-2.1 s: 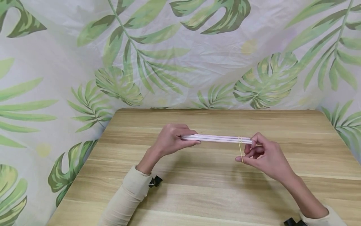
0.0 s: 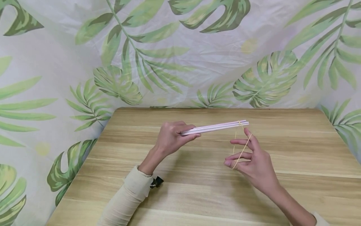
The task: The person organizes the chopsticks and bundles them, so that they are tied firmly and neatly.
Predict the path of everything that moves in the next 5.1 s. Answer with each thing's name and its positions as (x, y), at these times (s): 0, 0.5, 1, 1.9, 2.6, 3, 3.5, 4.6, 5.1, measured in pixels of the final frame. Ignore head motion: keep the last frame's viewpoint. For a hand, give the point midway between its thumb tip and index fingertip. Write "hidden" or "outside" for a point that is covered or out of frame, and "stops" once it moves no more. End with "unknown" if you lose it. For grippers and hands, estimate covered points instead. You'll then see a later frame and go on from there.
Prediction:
bundle of white chopsticks: (212, 128) (212, 133) (216, 142) (219, 144) (218, 145) (215, 139) (217, 143) (216, 141) (213, 142)
yellow rubber band: (240, 144) (245, 144) (248, 145) (244, 148) (231, 147) (229, 139) (229, 144) (228, 142) (226, 142)
left hand: (191, 133) (190, 136) (193, 142) (194, 143) (196, 145) (194, 141) (196, 144) stops
right hand: (228, 143) (231, 141) (232, 142) (233, 146) (224, 146) (229, 141) (222, 144) (222, 143) (217, 143)

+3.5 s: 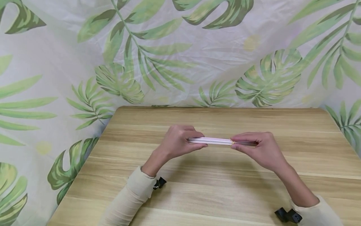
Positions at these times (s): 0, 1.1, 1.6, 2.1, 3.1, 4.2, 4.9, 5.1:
yellow rubber band: (232, 143) (231, 140) (229, 141) (229, 138) (225, 143) (224, 142) (225, 145) (224, 146)
left hand: (198, 142) (198, 140) (200, 141) (200, 139) (199, 143) (202, 142) (204, 145) (205, 146)
right hand: (225, 142) (225, 142) (219, 141) (223, 139) (218, 144) (219, 143) (217, 146) (215, 146)

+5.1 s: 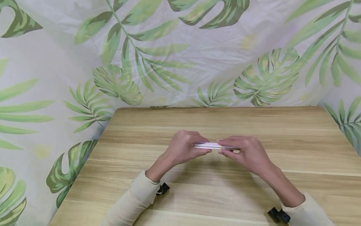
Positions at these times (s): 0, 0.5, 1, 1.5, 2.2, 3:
yellow rubber band: (221, 147) (219, 145) (217, 142) (214, 143) (213, 143) (210, 150)
left hand: (203, 147) (202, 145) (199, 144) (195, 144) (187, 142) (186, 151)
right hand: (212, 147) (214, 146) (223, 144) (232, 146) (231, 146) (226, 151)

